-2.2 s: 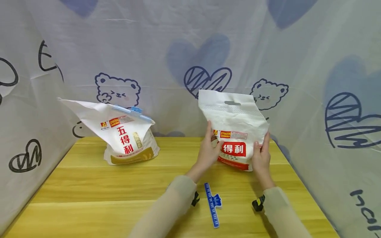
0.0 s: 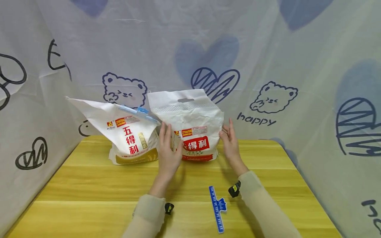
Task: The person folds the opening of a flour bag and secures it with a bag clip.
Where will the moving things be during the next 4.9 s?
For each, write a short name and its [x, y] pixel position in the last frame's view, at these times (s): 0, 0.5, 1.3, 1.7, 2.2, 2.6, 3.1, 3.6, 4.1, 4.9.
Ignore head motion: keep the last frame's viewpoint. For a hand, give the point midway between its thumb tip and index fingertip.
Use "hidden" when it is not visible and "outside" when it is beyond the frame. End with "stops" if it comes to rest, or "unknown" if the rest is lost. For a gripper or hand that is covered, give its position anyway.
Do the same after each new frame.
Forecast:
left hand: [176, 131] [174, 115] [194, 93] [196, 96] [195, 99] [194, 101] [190, 108] [186, 113] [190, 117] [192, 110]
right hand: [223, 124] [229, 116] [220, 108] [214, 111] [214, 113] [215, 114] [215, 118] [215, 122] [214, 126] [211, 124]

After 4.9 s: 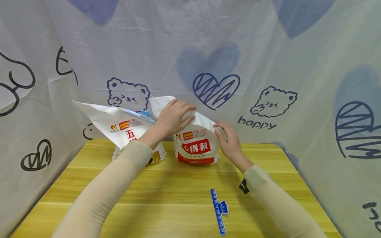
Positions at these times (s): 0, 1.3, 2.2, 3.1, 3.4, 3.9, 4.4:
right hand: [212, 127] [213, 124] [220, 129] [219, 157] [218, 168] [218, 186] [217, 197]

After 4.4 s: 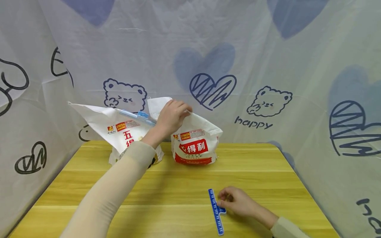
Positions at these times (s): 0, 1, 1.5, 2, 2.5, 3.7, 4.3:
dark blue bag clip: [217, 211] [218, 209] [218, 203] [219, 192] [223, 177] [232, 147] [227, 134]
right hand: [215, 196] [217, 199] [218, 193] [219, 182] [223, 172] [233, 147] [229, 134]

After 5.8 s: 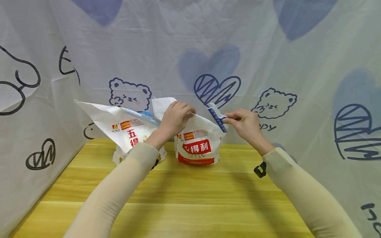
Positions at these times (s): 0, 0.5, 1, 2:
dark blue bag clip: [217, 118] [212, 121] [209, 123] [208, 125]
right hand: [221, 119] [214, 120] [211, 122] [208, 121]

